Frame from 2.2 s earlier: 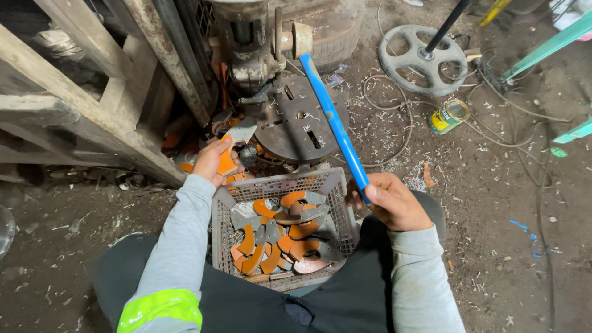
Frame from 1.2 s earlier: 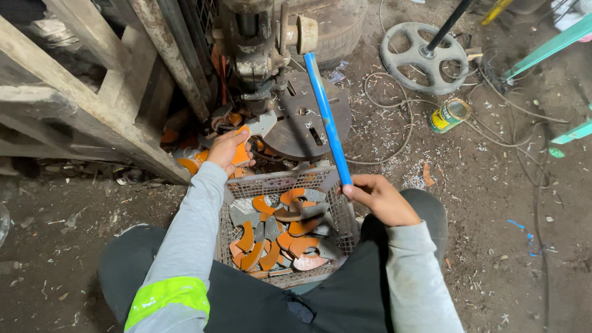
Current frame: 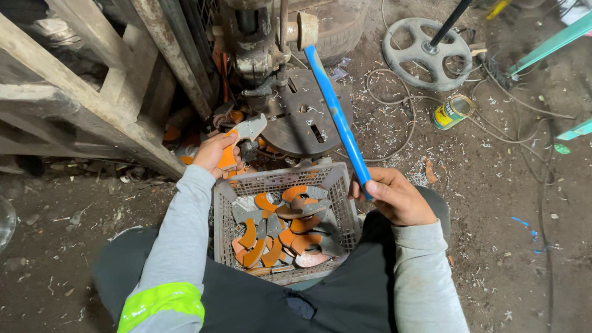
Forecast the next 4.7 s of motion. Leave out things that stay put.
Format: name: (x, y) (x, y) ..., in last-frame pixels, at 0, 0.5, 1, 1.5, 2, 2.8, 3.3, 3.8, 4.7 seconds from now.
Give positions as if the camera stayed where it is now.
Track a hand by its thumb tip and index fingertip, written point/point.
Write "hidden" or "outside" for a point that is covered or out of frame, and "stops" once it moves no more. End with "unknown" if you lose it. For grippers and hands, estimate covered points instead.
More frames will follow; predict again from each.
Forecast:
curved orange and grey metal plate: (238, 137) (233, 139) (236, 156) (274, 205) (265, 234) hidden hidden hidden hidden
curved orange and grey metal plate with brown back: hidden hidden hidden hidden hidden hidden (221, 147) (262, 130) (260, 124)
left hand: (234, 135)/(237, 138) (229, 139)/(234, 139) (237, 140)/(232, 161) (277, 216)/(271, 199) (211, 163)/(211, 167) (255, 157)/(254, 164) (218, 136)/(226, 148) (260, 147)/(256, 136) (257, 140)/(249, 133)
right hand: (371, 188)/(357, 194) (364, 187)/(353, 189) (364, 191)/(354, 195) (360, 188)/(352, 194) (361, 193)/(353, 198) (358, 192)/(352, 198) (359, 184)/(352, 189) (365, 184)/(353, 188) (356, 183)/(347, 184)

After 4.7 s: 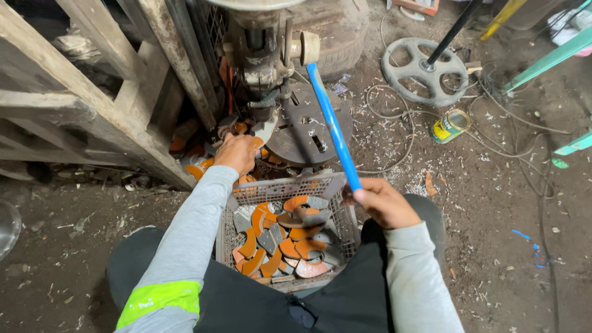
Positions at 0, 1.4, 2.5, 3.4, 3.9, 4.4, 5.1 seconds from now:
curved orange and grey metal plate with brown back: (261, 137) (257, 139) (255, 148) (254, 148) (254, 151) (284, 182) (255, 141)
left hand: (257, 153)/(250, 145) (255, 154)/(250, 143) (252, 164)/(246, 158) (251, 164)/(245, 157) (252, 166)/(245, 154) (276, 176)/(284, 178) (244, 134)/(254, 138)
right hand: (351, 194)/(342, 196) (365, 194)/(352, 196) (346, 195)/(340, 190) (339, 192)/(338, 189) (373, 193)/(359, 197) (370, 192)/(356, 195) (370, 197)/(354, 199)

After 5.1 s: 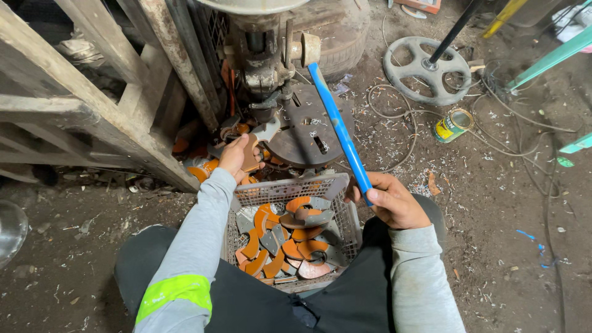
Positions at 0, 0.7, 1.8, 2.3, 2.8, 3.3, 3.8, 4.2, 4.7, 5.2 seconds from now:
curved orange and grey metal plate with brown back: (256, 142) (251, 146) (241, 165) (246, 170) (258, 166) (271, 191) hidden hidden hidden hidden
left hand: (245, 134)/(255, 138) (240, 140)/(250, 143) (248, 162)/(245, 166) (252, 161)/(242, 182) (271, 183)/(254, 172) (278, 210)/(266, 204) (242, 172)/(238, 172) (284, 155)/(279, 155) (254, 150)/(261, 151) (237, 166)/(232, 163)
right hand: (371, 195)/(356, 198) (372, 193)/(359, 195) (371, 190)/(359, 192) (363, 188)/(353, 193) (362, 190)/(354, 196) (361, 189)/(352, 193) (361, 196)/(354, 202) (370, 194)/(358, 200) (366, 194)/(356, 198) (363, 194)/(351, 199)

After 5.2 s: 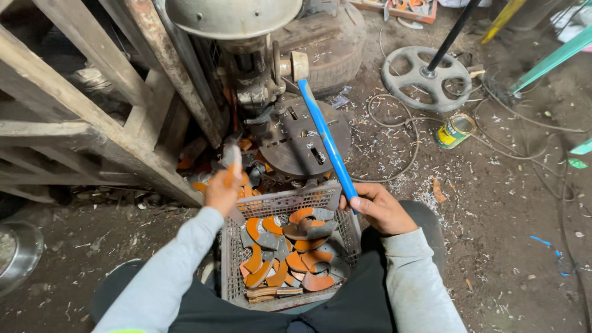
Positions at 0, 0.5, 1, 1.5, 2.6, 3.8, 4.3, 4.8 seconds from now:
curved orange and grey metal plate: (231, 166) (249, 180) (261, 157) (263, 154) (263, 153) (272, 170) (257, 153) (255, 152)
left hand: (236, 178)/(231, 175) (248, 197)/(240, 179) (258, 173)/(253, 157) (257, 168)/(255, 153) (259, 166)/(255, 157) (270, 187)/(273, 178) (257, 166)/(252, 155) (255, 165)/(249, 155)

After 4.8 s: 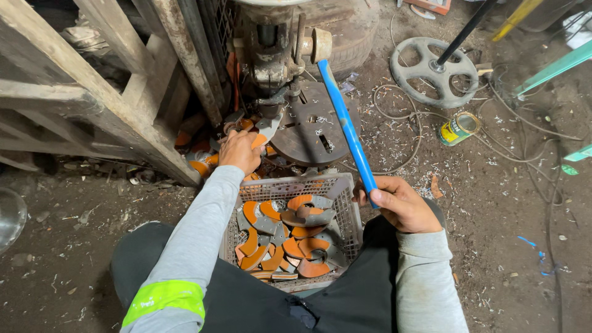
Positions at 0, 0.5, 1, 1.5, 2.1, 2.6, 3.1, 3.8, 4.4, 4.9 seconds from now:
blue drill press lever handle: (350, 131) (336, 127) (337, 128) (351, 131) (352, 130) (347, 133) (342, 130) (337, 126) stops
curved orange and grey metal plate: (263, 135) (262, 134) (262, 135) (262, 135) (261, 135) (257, 147) stops
left hand: (262, 148)/(256, 138) (261, 148)/(256, 138) (261, 148)/(256, 137) (261, 148)/(256, 137) (259, 151)/(254, 143) (254, 162)/(249, 150) stops
right hand: (373, 195)/(358, 192) (347, 191)/(345, 194) (351, 191)/(345, 192) (377, 188)/(364, 192) (381, 188)/(369, 196) (367, 192)/(357, 197) (359, 192)/(350, 196) (347, 190)/(342, 193) stops

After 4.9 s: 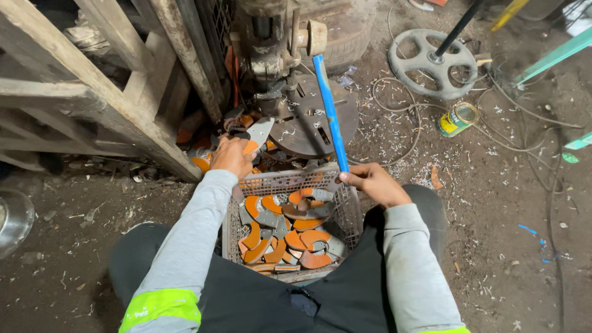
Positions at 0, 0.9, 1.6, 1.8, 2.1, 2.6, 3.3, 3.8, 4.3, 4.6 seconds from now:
blue drill press lever handle: (332, 117) (344, 124) (334, 124) (346, 124) (346, 125) (342, 126) (341, 126) (344, 124) (340, 121) (338, 121)
curved orange and grey metal plate: (254, 140) (258, 139) (260, 137) (259, 137) (256, 134) (257, 134) (248, 145) (242, 162) (244, 170) (251, 177)
left hand: (254, 158)/(248, 148) (251, 134)/(258, 139) (253, 131)/(260, 135) (250, 131)/(258, 134) (248, 128)/(256, 131) (246, 127)/(254, 130) (239, 139)/(247, 143) (244, 161)/(246, 159) (252, 147)/(247, 172) (250, 156)/(252, 177)
right hand: (345, 180)/(341, 184) (370, 183)/(358, 187) (352, 188)/(347, 192) (372, 185)/(361, 192) (370, 185)/(360, 192) (361, 184)/(356, 192) (359, 185)/(351, 190) (377, 181)/(367, 192) (364, 182)/(355, 185) (362, 180)/(354, 185)

